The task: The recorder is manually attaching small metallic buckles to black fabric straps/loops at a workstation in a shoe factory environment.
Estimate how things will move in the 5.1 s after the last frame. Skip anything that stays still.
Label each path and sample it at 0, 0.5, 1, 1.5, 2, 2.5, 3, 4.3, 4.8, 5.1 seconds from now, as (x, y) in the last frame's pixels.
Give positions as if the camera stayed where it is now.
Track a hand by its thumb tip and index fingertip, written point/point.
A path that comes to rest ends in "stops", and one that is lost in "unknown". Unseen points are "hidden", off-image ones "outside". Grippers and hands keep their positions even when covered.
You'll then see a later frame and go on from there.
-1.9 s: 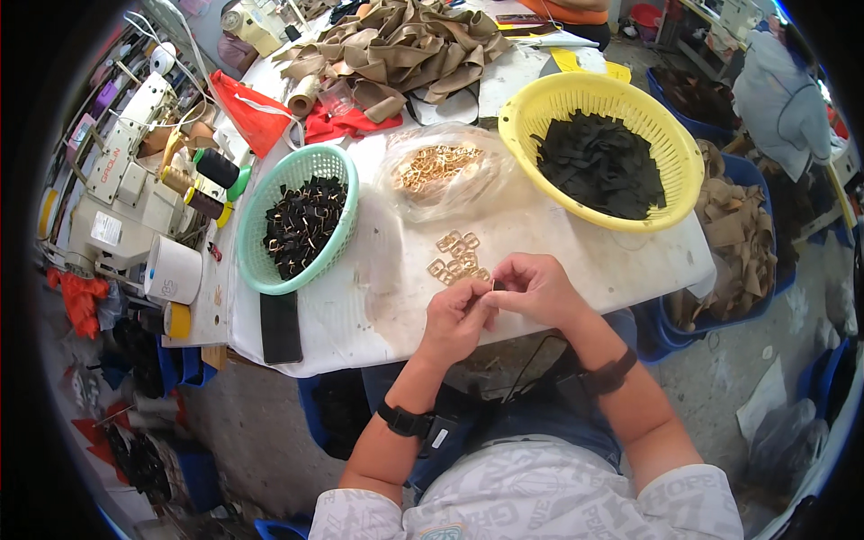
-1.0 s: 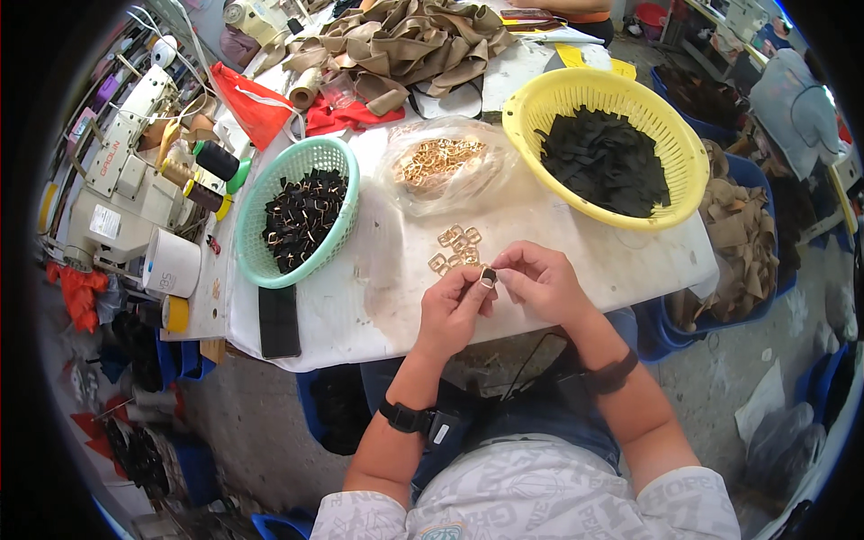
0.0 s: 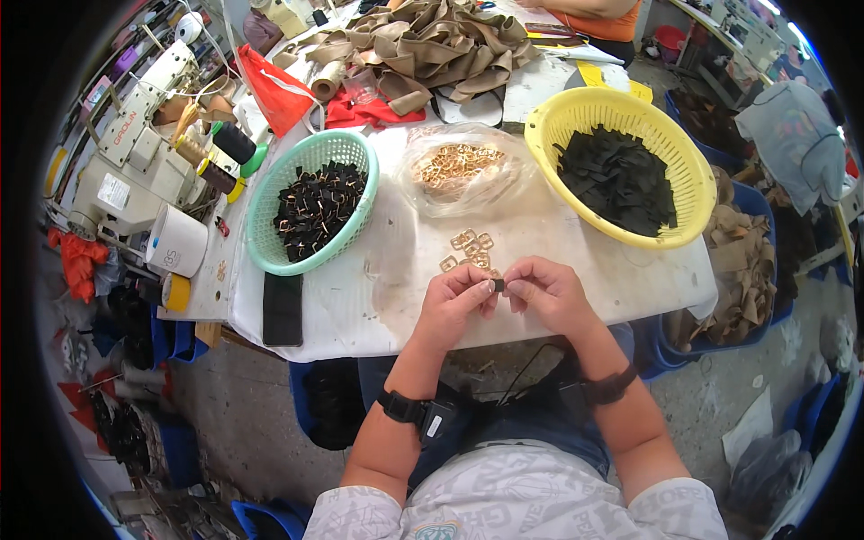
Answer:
right hand: (512, 286)/(508, 282) (511, 291)/(506, 291) (511, 291)/(506, 295) (511, 288)/(506, 292) (511, 287)/(505, 290) (509, 291)/(505, 292) (507, 295)/(504, 295) stops

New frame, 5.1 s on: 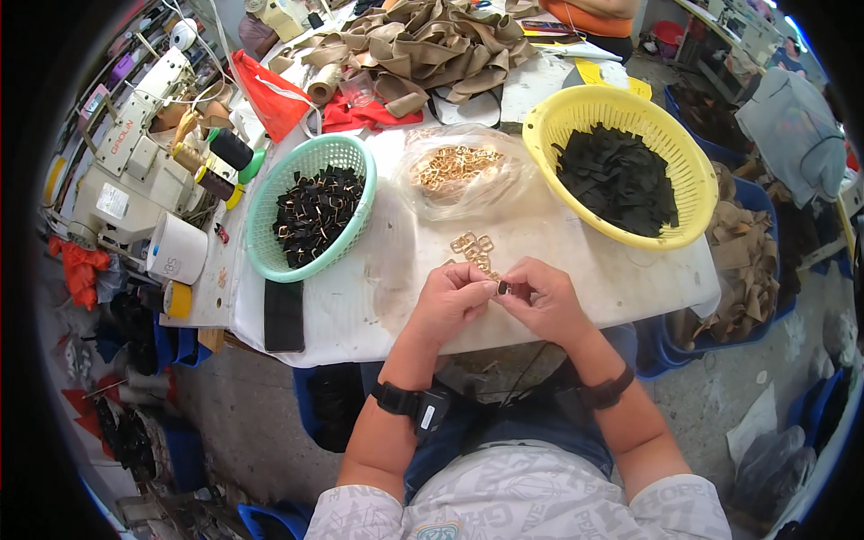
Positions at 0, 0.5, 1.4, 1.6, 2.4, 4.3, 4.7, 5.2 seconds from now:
small gold metal buckle: hidden hidden hidden hidden hidden (452, 266) (456, 267) (464, 252)
left hand: (492, 283)/(487, 288) (483, 278)/(481, 279) (510, 285)/(506, 278) (506, 278)/(504, 273) (300, 223)/(293, 219) (442, 259)/(443, 248) (453, 273)/(450, 263) (453, 255)/(457, 246)
right hand: (501, 297)/(507, 284) (507, 292)/(505, 280) (520, 280)/(520, 280) (516, 274)/(517, 273) (513, 264)/(514, 262) (591, 212)/(598, 212) (511, 262)/(500, 253) (499, 270)/(493, 260)

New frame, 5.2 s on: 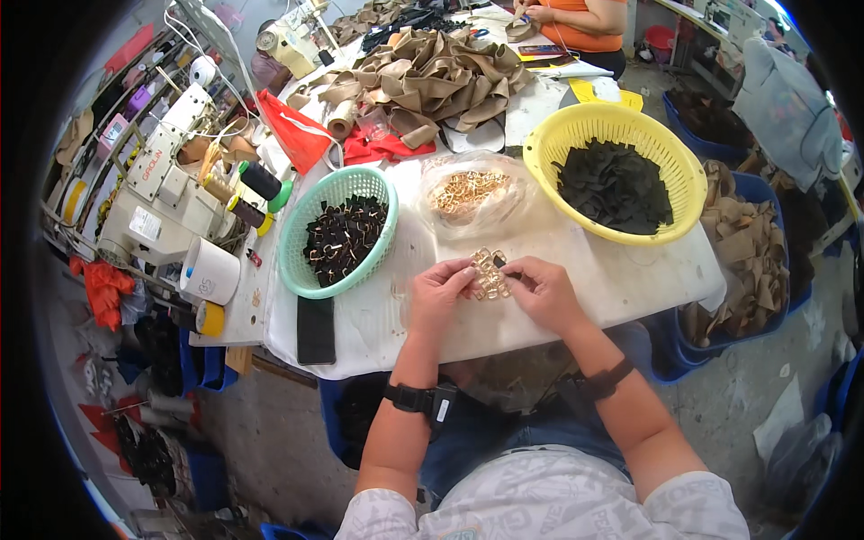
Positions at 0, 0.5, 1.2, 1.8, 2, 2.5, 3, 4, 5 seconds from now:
short black fabric strap: (505, 266) (502, 268) (505, 270) (507, 274) (510, 273) (507, 279) stops
small gold metal buckle: (479, 267) (492, 278) (496, 281) (497, 281) (491, 276) (497, 280) (504, 283) stops
left hand: (470, 270)/(473, 262) (483, 274)/(488, 265) (486, 281)/(494, 271) (488, 280)/(492, 270) (485, 276)/(489, 268) (487, 279)/(488, 273) (492, 283)/(495, 275) (496, 291)/(496, 278) (495, 291)/(498, 278)

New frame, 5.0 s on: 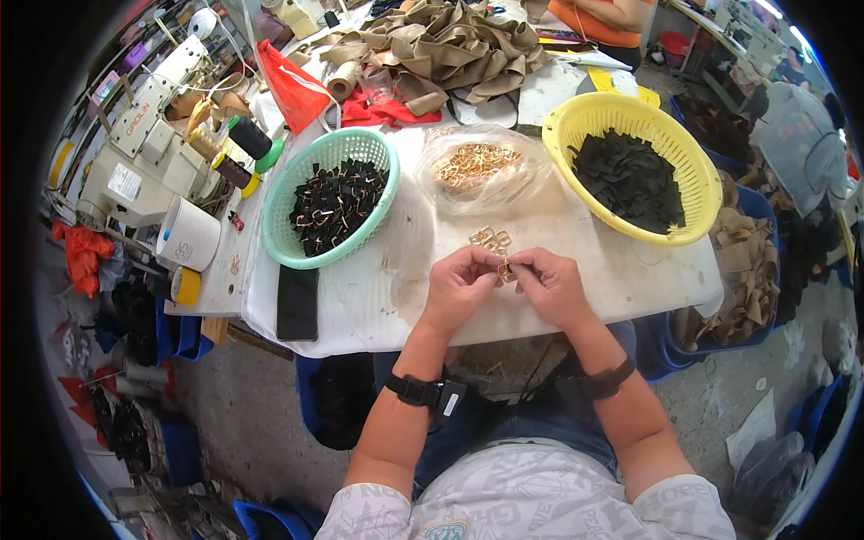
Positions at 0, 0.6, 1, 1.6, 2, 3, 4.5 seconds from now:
left hand: (497, 274)/(501, 261) (499, 272)/(501, 259) (497, 276)/(495, 262) (491, 269)/(498, 259) (494, 271)/(496, 258) (495, 272)/(495, 264) (471, 251)/(493, 252)

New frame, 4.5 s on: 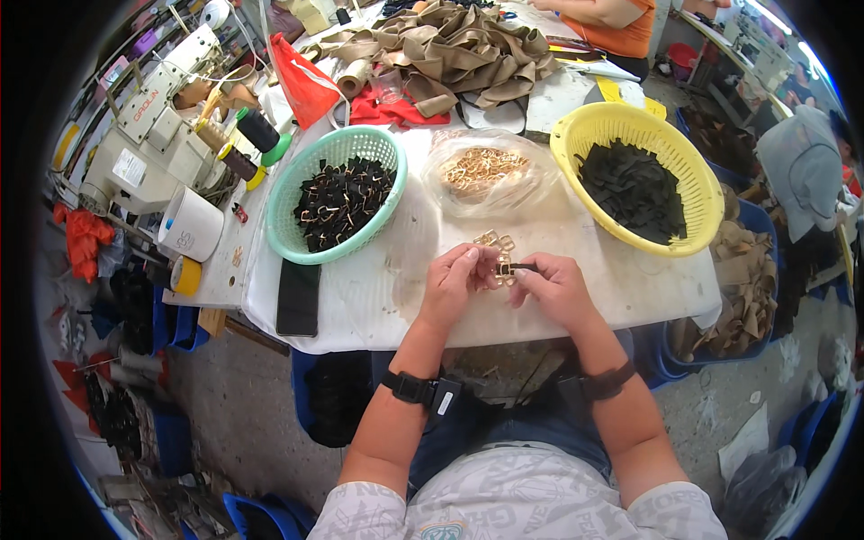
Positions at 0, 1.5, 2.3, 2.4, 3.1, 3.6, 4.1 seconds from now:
left hand: (475, 253)/(497, 256) (494, 269)/(498, 266) stops

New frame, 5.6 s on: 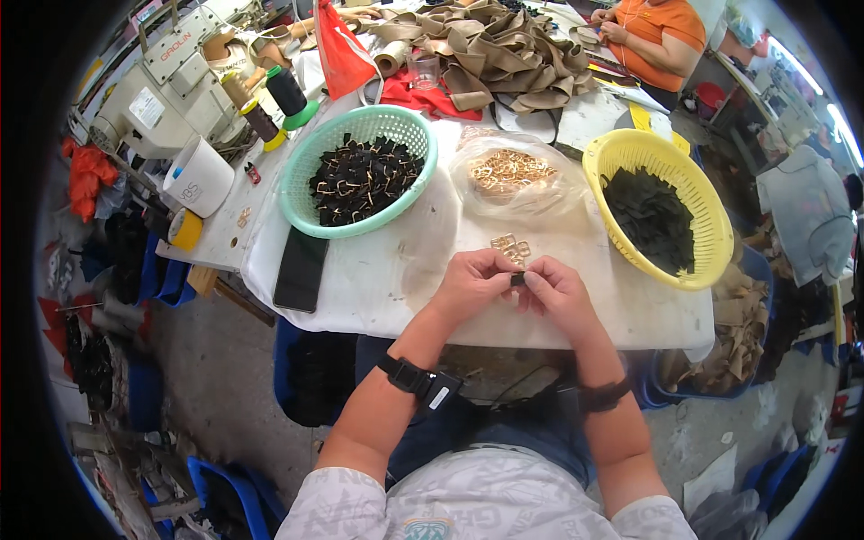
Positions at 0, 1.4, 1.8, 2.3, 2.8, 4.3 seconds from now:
right hand: (529, 275)/(523, 283) (537, 274)/(534, 279) (539, 273)/(532, 279) (532, 279)/(527, 284) (527, 281)/(529, 283) (519, 292)/(528, 286)

